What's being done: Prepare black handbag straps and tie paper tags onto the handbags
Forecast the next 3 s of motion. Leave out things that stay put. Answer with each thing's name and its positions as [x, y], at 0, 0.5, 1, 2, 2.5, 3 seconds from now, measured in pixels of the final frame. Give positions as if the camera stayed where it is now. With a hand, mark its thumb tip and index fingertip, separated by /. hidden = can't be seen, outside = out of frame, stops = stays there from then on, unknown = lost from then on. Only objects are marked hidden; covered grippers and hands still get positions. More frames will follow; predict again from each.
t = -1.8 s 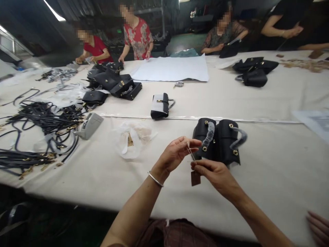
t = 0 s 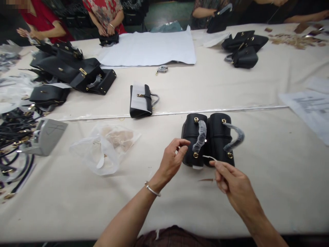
brown paper tag with string: [207, 180] [208, 160] [203, 158] [194, 155] [195, 150] [177, 146]
left hand: [189, 148]/[193, 146] [197, 142]/[204, 142] [195, 140]/[198, 141] [181, 149]/[179, 152] [191, 166]/[193, 161] [176, 144]/[177, 147]
right hand: [214, 163]/[209, 164] [200, 145]/[199, 148] [200, 144]/[201, 148] [196, 153]/[198, 153] [197, 149]/[200, 153] [208, 138]/[210, 138]

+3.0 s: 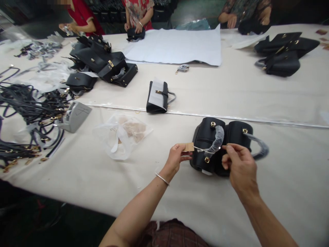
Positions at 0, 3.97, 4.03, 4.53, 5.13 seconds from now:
brown paper tag with string: hidden hidden hidden [122, 138] [161, 183]
left hand: [188, 144]/[188, 148] [140, 135]/[137, 132] [140, 134]/[138, 131] [124, 138]/[123, 144] [165, 159]/[167, 165]

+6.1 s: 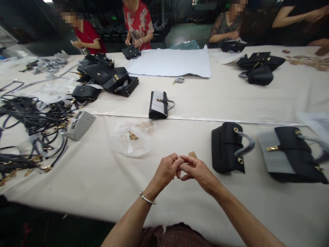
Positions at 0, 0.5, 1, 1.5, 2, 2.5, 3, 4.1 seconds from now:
brown paper tag with string: hidden hidden hidden [236, 157] [249, 167] [252, 169] [254, 172] [229, 158]
left hand: [182, 160]/[180, 166] [207, 167]/[204, 174] [222, 172]/[218, 179] [236, 148]/[236, 151] [241, 145]/[246, 146] [233, 145]/[230, 150] [234, 145]/[228, 150] [225, 156]/[221, 148]
right hand: [181, 163]/[180, 161] [217, 172]/[211, 174] [240, 183]/[233, 182] [285, 169]/[281, 173] [246, 148]/[246, 153] [247, 159]/[242, 157] [244, 162]/[249, 167] [242, 154]/[238, 162]

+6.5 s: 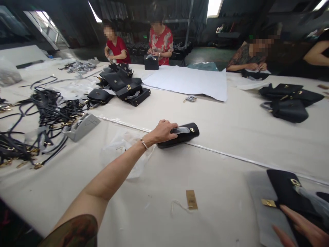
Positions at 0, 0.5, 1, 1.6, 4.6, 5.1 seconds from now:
black handbag with white flap cover: [178, 135] [190, 187] [201, 178] [201, 176] [204, 180] [204, 180]
left hand: [176, 134]/[178, 130] [204, 169]/[205, 174] [180, 178]/[183, 175] [177, 218]/[180, 219] outside/[197, 241] outside/[195, 242]

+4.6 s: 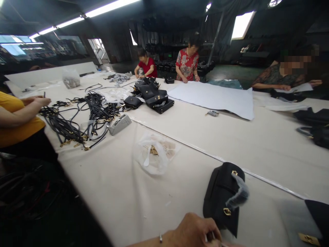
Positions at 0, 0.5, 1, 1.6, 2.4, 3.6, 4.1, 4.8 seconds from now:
brown paper tag with string: hidden hidden hidden hidden [242, 228] [241, 219] [232, 213] [226, 209]
left hand: outside/[220, 242] outside/[218, 244] outside [211, 223]/[210, 228] [232, 192]/[241, 195] [226, 195]/[221, 198] [224, 211]/[224, 212] [218, 206]/[214, 199]

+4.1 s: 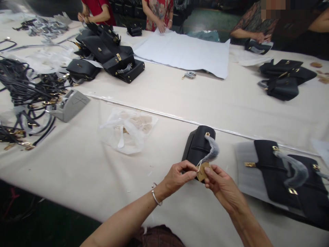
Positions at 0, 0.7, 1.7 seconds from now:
brown paper tag with string: [203, 172] [198, 169] [185, 166]
left hand: [196, 173]/[197, 173] [192, 169]/[189, 163] [182, 167]/[180, 163]
right hand: [204, 168]/[206, 169] [199, 169]/[200, 173] [206, 160]/[213, 162]

